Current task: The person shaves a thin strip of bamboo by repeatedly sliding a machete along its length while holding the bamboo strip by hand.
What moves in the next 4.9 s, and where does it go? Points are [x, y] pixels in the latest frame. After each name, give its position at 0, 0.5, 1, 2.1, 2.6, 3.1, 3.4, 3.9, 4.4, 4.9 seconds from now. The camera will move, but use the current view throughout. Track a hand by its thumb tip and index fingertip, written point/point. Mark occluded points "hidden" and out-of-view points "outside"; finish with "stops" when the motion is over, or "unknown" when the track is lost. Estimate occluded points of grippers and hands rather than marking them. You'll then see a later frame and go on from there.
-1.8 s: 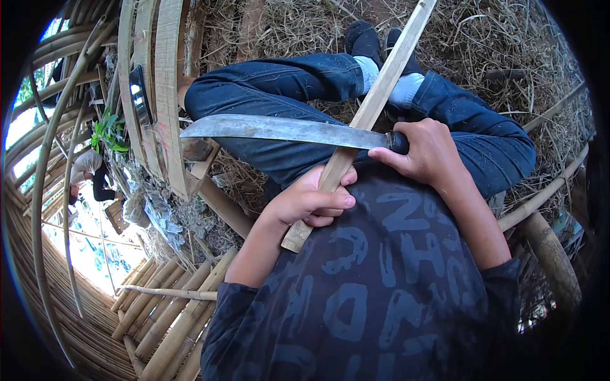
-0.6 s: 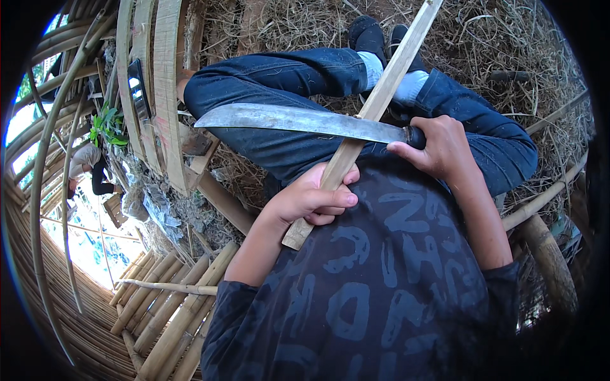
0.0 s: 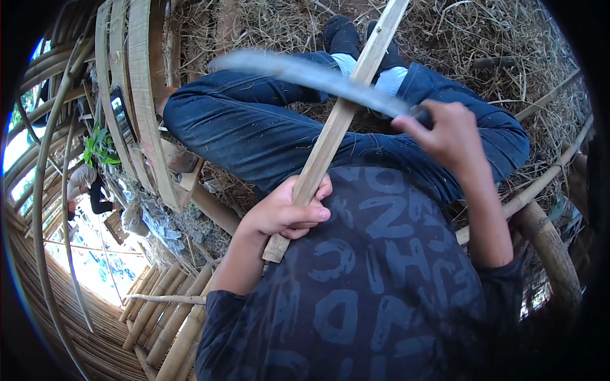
machete with black handle: [334, 83] [288, 133] [387, 18] outside outside [304, 71] [285, 124] [270, 133] [284, 125] [290, 123]
long thin bamboo strip: [345, 110] [350, 93] [355, 92] [356, 63] [356, 55] [354, 51] [347, 58] [358, 58] [362, 58] [367, 59]
left hand: [326, 215]/[314, 195] [328, 213]/[313, 192] [328, 216]/[315, 193] [321, 209]/[304, 192] [303, 171]/[297, 191] [299, 164]/[295, 188] [302, 173]/[298, 184] [311, 171]/[300, 168] [315, 173]/[307, 170] [315, 174]/[308, 173]
right hand: [394, 122]/[426, 125] [343, 151]/[383, 136] [426, 55]/[448, 81] [420, 30]/[444, 55] [425, 28]/[440, 49] [355, 107]/[383, 108] [352, 146]/[370, 124] [352, 147]/[362, 134] [366, 139]/[374, 124] [378, 132]/[385, 120]

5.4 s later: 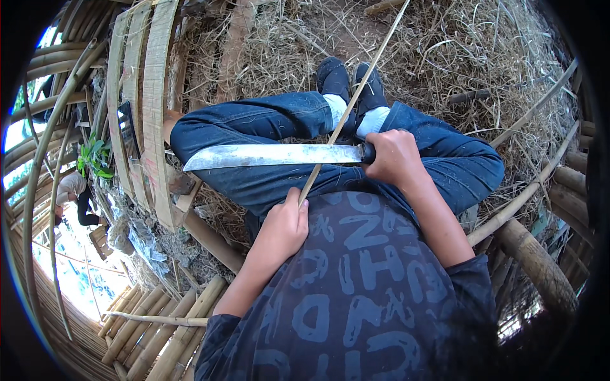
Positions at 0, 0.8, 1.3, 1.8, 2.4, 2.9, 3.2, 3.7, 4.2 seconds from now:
machete with black handle: [290, 153] [291, 137] [387, 36] [366, 50] [284, 131] [277, 145] [279, 146] [395, 44] [291, 145]
long thin bamboo strip: [351, 105] [341, 101] [353, 83] [342, 90] [340, 89] [344, 96] [345, 97] [345, 102] [345, 85]
left hand: [304, 201]/[298, 202] [296, 199]/[289, 204] [287, 199]/[282, 203] [287, 193]/[284, 200] [290, 188]/[285, 204] [312, 213]/[296, 211] [311, 213]/[297, 211] [308, 213]/[295, 213] [297, 208]/[287, 210]
right hand: [368, 163]/[373, 148] [365, 156]/[371, 145] [420, 80]/[428, 81] [387, 105]/[394, 108] [344, 148]/[351, 134] [345, 158]/[353, 146] [350, 151]/[357, 139] [433, 87]/[441, 87] [359, 144]/[361, 136]

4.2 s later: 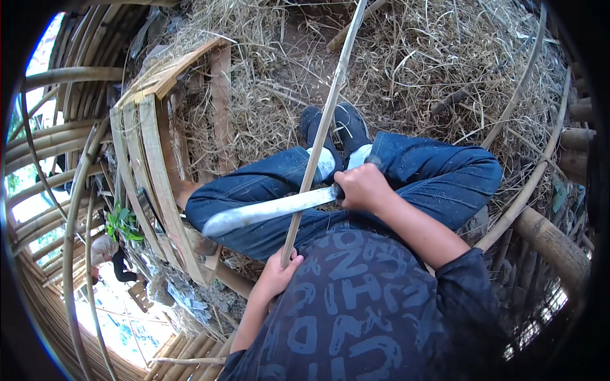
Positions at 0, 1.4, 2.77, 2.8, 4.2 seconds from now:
machete with black handle: [286, 205] [292, 165] [444, 36] [451, 34] [488, 83]
long thin bamboo strip: [321, 136] [323, 137] [345, 156] [345, 161] [317, 141]
left hand: [301, 258]/[294, 260] [297, 247]/[295, 257] [283, 285]/[279, 295] [283, 284]/[279, 294] [288, 279]/[283, 275]
right hand: [346, 190]/[347, 181] [347, 191]/[354, 181] [470, 85]/[476, 84] [477, 83]/[483, 82] [457, 132]/[459, 138]

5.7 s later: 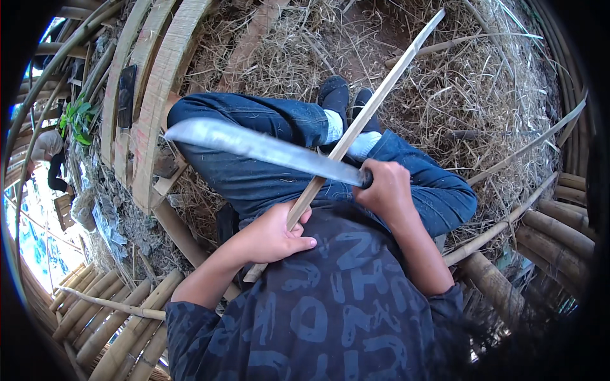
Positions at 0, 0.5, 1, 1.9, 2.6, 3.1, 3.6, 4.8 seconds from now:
machete with black handle: [284, 153] [394, 77] [283, 151] [376, 25] [471, 87] [496, 113] outside [410, 11]
long thin bamboo strip: [355, 130] [358, 128] [366, 105] [330, 77] [329, 76] [347, 76] [424, 12] [395, 34]
left hand: [316, 244]/[305, 224] [321, 239]/[307, 221] [314, 229]/[299, 214] [206, 169]/[200, 170] [210, 234]/[215, 205] [160, 313]/[155, 288] [369, 137]/[366, 114] [384, 151]/[368, 126]
right hand: [361, 179]/[369, 173] [420, 129]/[428, 130] [352, 174]/[357, 165] [420, 60]/[426, 65] [431, 222]/[438, 228] [420, 281]/[428, 275] [429, 68]/[443, 85] [436, 62]/[442, 70]

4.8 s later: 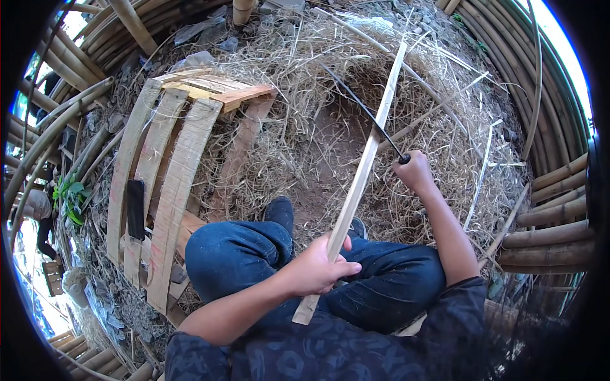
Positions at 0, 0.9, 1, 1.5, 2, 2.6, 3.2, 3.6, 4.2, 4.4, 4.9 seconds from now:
machete with black handle: [372, 119] [297, 200] [295, 193] [301, 170] [306, 160] [363, 114] [329, 135] [361, 120] [365, 126] [331, 139] [383, 124]
long thin bamboo strip: [362, 174] [356, 158] [354, 157] [350, 158] [346, 162] [352, 163] [353, 164] [359, 166] [362, 166] [355, 169] [366, 172]
left hand: [362, 268]/[349, 249] [346, 251]/[334, 239] [345, 246]/[334, 235] [339, 250]/[330, 230] [335, 251]/[327, 233] [336, 257]/[328, 236] [333, 262]/[324, 238] [335, 267]/[325, 241] [337, 273]/[327, 245] [336, 274]/[329, 247] [342, 281]/[334, 254]
right hand: [396, 163]/[402, 167] [363, 208]/[367, 189] [364, 204]/[365, 186] [355, 198]/[365, 184] [365, 170]/[372, 166] [398, 152]/[406, 147] [382, 157]/[385, 149] [402, 152]/[409, 146] [400, 161]/[405, 157] [382, 163]/[386, 157] [400, 157]/[405, 155]

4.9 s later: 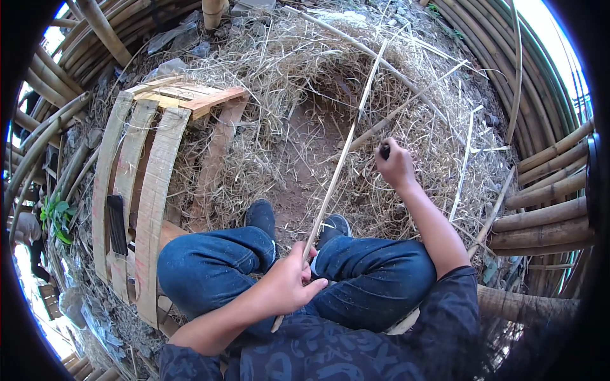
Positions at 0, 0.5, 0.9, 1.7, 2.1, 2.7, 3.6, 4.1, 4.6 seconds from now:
machete with black handle: [356, 118] [283, 186] [284, 191] [332, 131] [379, 112] [326, 136] [357, 109] [411, 137] [304, 133]
long thin bamboo strip: [339, 169] [331, 165] [329, 167] [333, 169] [340, 163] [339, 160] [342, 149] [328, 155] [335, 167]
left hand: [324, 283]/[313, 256] [304, 265]/[288, 242] [289, 255]/[283, 244] [293, 255]/[286, 248] [292, 261]/[284, 253] [293, 260]/[283, 254] [290, 261]/[284, 254] [286, 262]/[284, 252] [319, 258]/[317, 248]
right hand: [376, 150]/[382, 148] [341, 182]/[343, 168] [344, 177]/[348, 170] [377, 151]/[384, 148] [405, 150]/[411, 150] [379, 147]/[380, 144] [389, 147]/[395, 146] [414, 165]/[420, 170] [359, 166]/[362, 160]

